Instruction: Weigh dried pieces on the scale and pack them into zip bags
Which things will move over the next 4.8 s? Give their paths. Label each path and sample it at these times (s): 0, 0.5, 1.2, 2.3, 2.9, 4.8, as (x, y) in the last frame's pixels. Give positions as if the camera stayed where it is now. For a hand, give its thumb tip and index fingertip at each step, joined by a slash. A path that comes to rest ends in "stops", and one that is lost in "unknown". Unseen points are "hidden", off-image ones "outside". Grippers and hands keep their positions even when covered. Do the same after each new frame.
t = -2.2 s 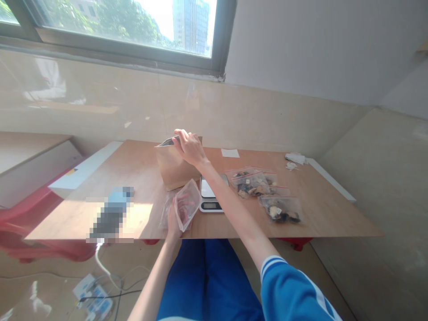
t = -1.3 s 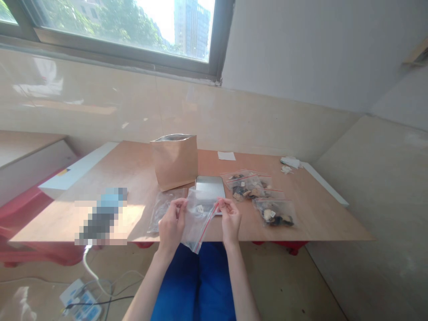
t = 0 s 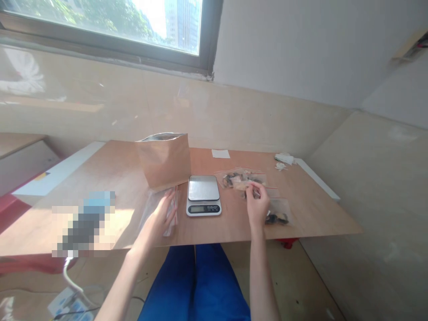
clear zip bag with red seal: (253, 190) (195, 211) (180, 208) (174, 214) (168, 206) (167, 206)
handful of pale and dark dried slices: hidden hidden hidden (172, 212) (169, 207) (161, 126)
left hand: (180, 207)/(181, 189) (196, 213)/(191, 221) (189, 216)/(190, 225) (161, 203)/(176, 199) (159, 199)/(166, 197) (151, 200)/(159, 207)
right hand: (249, 186)/(246, 184) (214, 201)/(215, 197) (201, 215)/(199, 222) (169, 226)/(171, 200) (161, 219)/(162, 206) (159, 124)/(160, 121)

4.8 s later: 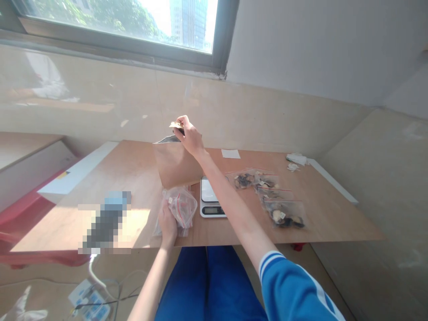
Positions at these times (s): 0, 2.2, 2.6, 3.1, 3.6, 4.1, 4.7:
small brown dried pieces: hidden hidden (187, 205) (191, 197) (204, 187) (186, 134) hidden
left hand: (166, 202)/(174, 209) (166, 204)/(171, 198) (158, 197)/(167, 200) (162, 199)/(168, 195) (181, 208)/(191, 200) (190, 212)/(192, 198) (191, 212)/(192, 197)

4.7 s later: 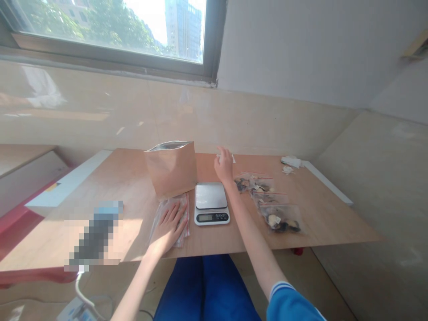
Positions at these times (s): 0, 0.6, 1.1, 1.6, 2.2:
clear zip bag with red seal: (242, 185) (242, 188) (205, 248) (203, 253) (206, 269)
left hand: (185, 220)/(186, 205) (185, 215)/(185, 209) (200, 223)/(203, 228) (204, 246)/(207, 235) (201, 233)/(194, 251)
right hand: (216, 158)/(214, 148) (236, 186)/(233, 186) (207, 252)/(192, 250) (200, 232)/(203, 247) (200, 234)/(204, 250)

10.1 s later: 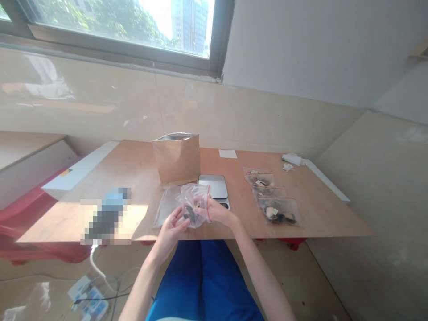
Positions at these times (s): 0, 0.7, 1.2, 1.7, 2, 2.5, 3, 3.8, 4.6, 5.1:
clear zip bag with red seal: (193, 204) (179, 200) (179, 205) stops
zip bag of dark and pale dried slices: (280, 212) (280, 212) (280, 212) (280, 212) (280, 212) (280, 212) (280, 212) (280, 211) (210, 216) (213, 214)
handful of black dried slices: (190, 213) (199, 195) (188, 190) (202, 197) (213, 158) (180, 135) hidden hidden hidden hidden
left hand: (192, 218)/(190, 202) (176, 206)/(168, 194) (166, 213)/(171, 199) (164, 212)/(168, 200) (186, 204)/(188, 195) (187, 205)/(188, 194) (187, 206)/(188, 195) (187, 204)/(185, 205) (205, 206)/(209, 201) (196, 210)/(188, 223)
right hand: (193, 210)/(191, 205) (192, 195)/(189, 192) (184, 185)/(182, 185) (198, 195)/(194, 193) (211, 153)/(208, 150) (184, 131)/(178, 137) (170, 134)/(174, 136) (276, 200)/(274, 202) (207, 212)/(206, 209) (229, 201)/(230, 206)

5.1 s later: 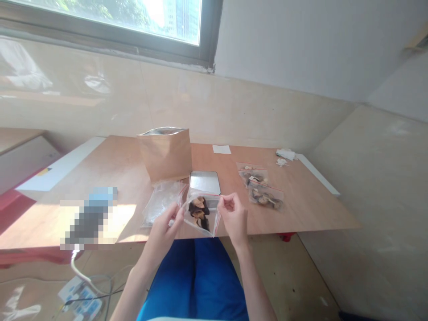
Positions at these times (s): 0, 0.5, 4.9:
zip bag of dark and pale dried slices: (201, 215) (195, 211) (171, 198)
left hand: (185, 209)/(176, 224) (177, 204)/(195, 200) (158, 193)/(167, 197)
right hand: (220, 199)/(221, 204) (215, 197)/(216, 191) (179, 158)/(178, 159)

